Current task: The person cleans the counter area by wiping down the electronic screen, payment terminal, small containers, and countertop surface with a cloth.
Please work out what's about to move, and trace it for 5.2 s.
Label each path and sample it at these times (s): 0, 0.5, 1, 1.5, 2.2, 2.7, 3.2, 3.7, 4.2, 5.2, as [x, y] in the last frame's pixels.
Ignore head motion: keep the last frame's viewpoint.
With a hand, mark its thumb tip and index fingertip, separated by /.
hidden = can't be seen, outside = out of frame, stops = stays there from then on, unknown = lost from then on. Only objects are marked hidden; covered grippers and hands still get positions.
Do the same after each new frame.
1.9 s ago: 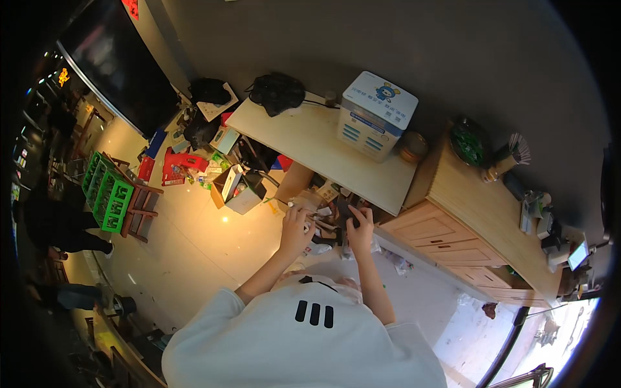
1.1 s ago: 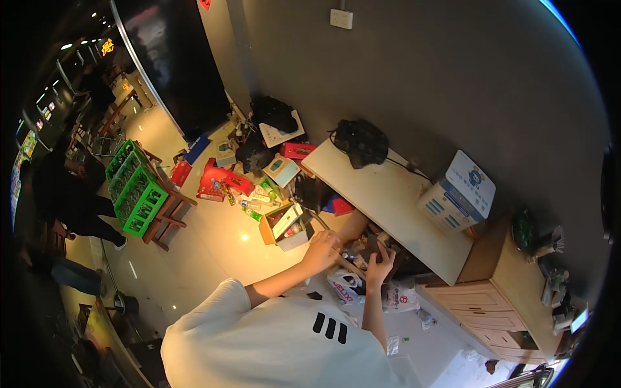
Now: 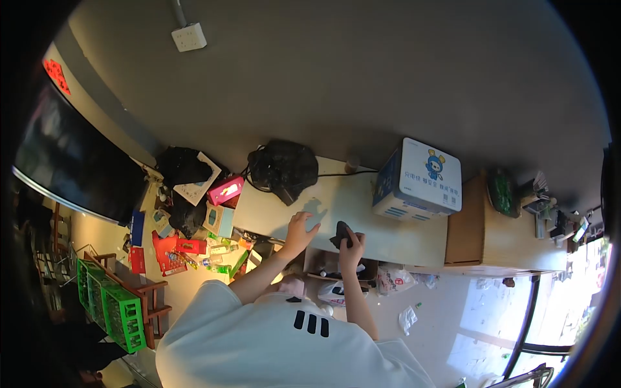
dark gray cloth: [342, 235] [346, 216] [356, 229] [364, 214] [354, 213] [359, 220] [357, 211] [353, 229] [355, 227] [348, 227]
small clear jar with brown contents: [352, 164] [352, 164] [352, 164] [343, 185] [336, 210] [341, 216] [341, 216] [335, 209] stops
left hand: [319, 222]/[313, 213] [347, 172]/[338, 163] [355, 167]/[347, 160] [342, 190]/[339, 174] [335, 220]/[333, 204] [337, 224]/[335, 211] [339, 228]/[338, 211] [339, 212]/[333, 203] [332, 198]/[326, 199] [328, 197]/[325, 204]
right hand: [346, 238]/[348, 227] [350, 221]/[354, 212] [359, 235]/[364, 227] [364, 223]/[368, 211] [351, 226]/[350, 212] [354, 231]/[355, 217] [356, 227]/[355, 213] [354, 231]/[355, 219] [357, 232]/[359, 220] [352, 230]/[356, 218]

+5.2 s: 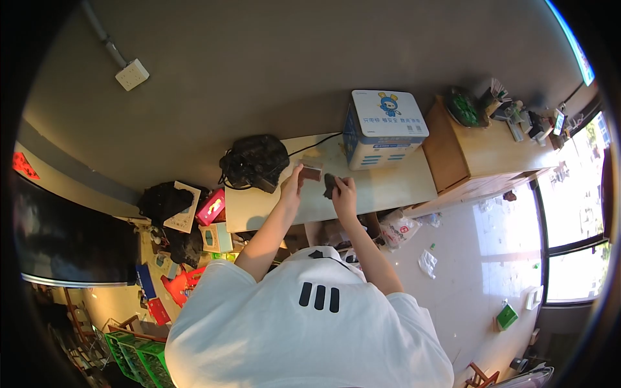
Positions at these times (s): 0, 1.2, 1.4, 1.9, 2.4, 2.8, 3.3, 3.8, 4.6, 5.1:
dark gray cloth: [330, 185] [336, 178] [326, 177] [346, 189] [341, 184] [342, 194] [383, 229] [457, 258] [506, 200] [514, 158]
small clear jar with brown contents: [310, 173] [320, 192] [321, 195] [322, 183] [324, 169] [328, 180] [376, 215] [443, 255] [504, 178] [508, 136]
left hand: [301, 165]/[302, 173] [313, 210]/[319, 187] [313, 212]/[320, 187] [323, 196]/[318, 179] [321, 168]/[312, 171] [325, 177]/[317, 181] [380, 219]/[367, 218] [450, 261]/[441, 256] [507, 187]/[503, 174] [511, 143]/[507, 131]
right hand: [335, 187]/[334, 174] [344, 182]/[336, 173] [339, 185]/[331, 176] [352, 194]/[349, 184] [335, 200]/[335, 186] [336, 209]/[336, 196] [387, 233]/[389, 223] [461, 260]/[463, 252] [508, 206]/[510, 198] [517, 162]/[518, 155]

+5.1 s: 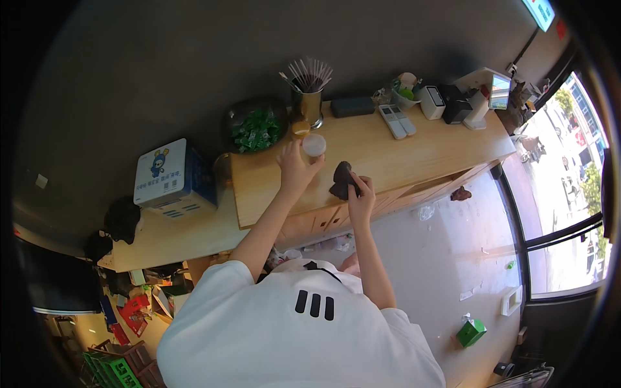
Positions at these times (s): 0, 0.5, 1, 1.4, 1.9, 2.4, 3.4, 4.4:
dark gray cloth: [343, 181] [358, 152] [368, 146] [373, 146] [375, 144] [376, 144] [379, 139] [387, 142]
small clear jar with brown contents: [313, 147] [327, 122] [333, 107] [332, 106] [331, 102] stops
left hand: [321, 158]/[304, 142] [337, 127]/[319, 118] [342, 110]/[329, 104] [340, 108]/[328, 102] [342, 104]/[327, 100] [359, 109]/[354, 93] [350, 118]/[347, 106] [359, 112]/[356, 95]
right hand: [351, 186]/[351, 174] [366, 152]/[362, 141] [376, 147]/[372, 137] [382, 146]/[378, 137] [383, 145]/[380, 135] [384, 144]/[381, 134] [385, 139]/[383, 130] [395, 143]/[392, 134]

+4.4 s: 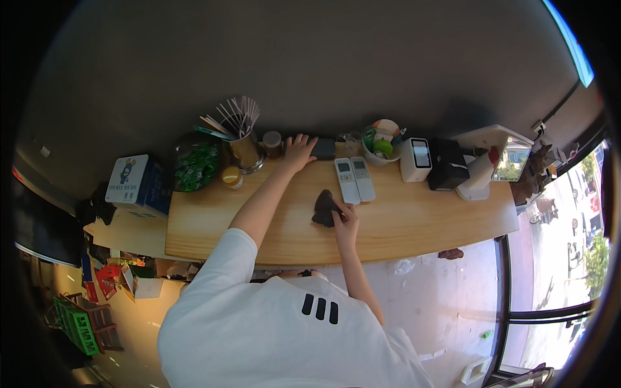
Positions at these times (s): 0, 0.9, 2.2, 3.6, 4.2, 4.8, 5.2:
dark gray cloth: [324, 209] [324, 210] [181, 303] [133, 288] [114, 257] [104, 236] [115, 222]
left hand: [314, 159]/[315, 138] [315, 180]/[309, 168] [162, 318]/[158, 310] [117, 299]/[115, 293] [96, 264]/[95, 259] [96, 254]/[95, 251] [95, 252]/[94, 250]
right hand: [334, 211]/[334, 200] [333, 213]/[332, 201] [187, 303]/[183, 294] [135, 290]/[134, 282] [115, 254]/[116, 249] [106, 236]/[106, 232] [114, 229]/[115, 225]

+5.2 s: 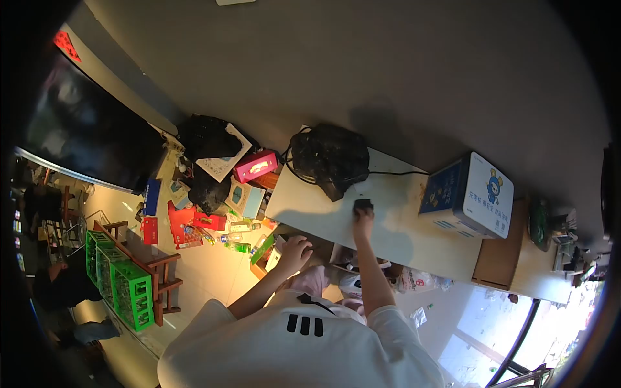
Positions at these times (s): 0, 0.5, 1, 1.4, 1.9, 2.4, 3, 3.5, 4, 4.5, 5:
dark gray cloth: [363, 207] [364, 225] [308, 216] [329, 212] [330, 219] [333, 217] [382, 209] [380, 201] [385, 201] [385, 199] [383, 193]
black power cable: [397, 173] [397, 173] [397, 173] [397, 173] [397, 173] [397, 173] [397, 173] [397, 173] [397, 173] [398, 174] [400, 161]
left hand: [311, 252]/[309, 246] [308, 249]/[306, 243] [294, 244]/[291, 241] [293, 249]/[290, 246] [289, 248]/[286, 244] [306, 250]/[304, 246] [339, 249]/[338, 246] [343, 249]/[342, 246] [353, 208]/[354, 202] [366, 177]/[368, 169] [363, 157]/[367, 151]
right hand: [357, 216]/[356, 208] [358, 232]/[359, 223] [311, 226]/[308, 218] [321, 222]/[320, 214] [326, 230]/[324, 222] [334, 225]/[334, 217] [381, 221]/[380, 213] [381, 212]/[377, 204] [383, 214]/[380, 206] [384, 213]/[382, 203] [383, 207]/[380, 198]

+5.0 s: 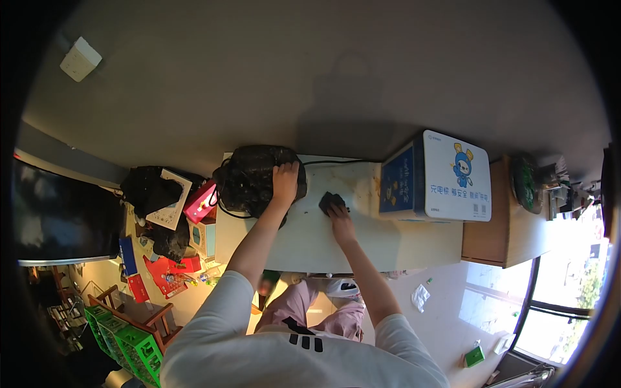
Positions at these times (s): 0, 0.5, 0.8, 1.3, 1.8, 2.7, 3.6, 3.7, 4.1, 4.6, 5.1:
dark gray cloth: [331, 203] [325, 197] [334, 170] [346, 177] [355, 192] [361, 202] [361, 168] [361, 166] [364, 168] [325, 180] [303, 231]
right hand: [334, 218]/[329, 209] [327, 209]/[322, 201] [338, 187]/[331, 179] [347, 189]/[343, 182] [353, 203]/[353, 198] [358, 209]/[360, 201] [357, 181]/[357, 176] [359, 177]/[358, 172] [362, 176]/[361, 172] [324, 192]/[323, 187] [306, 243]/[305, 236]

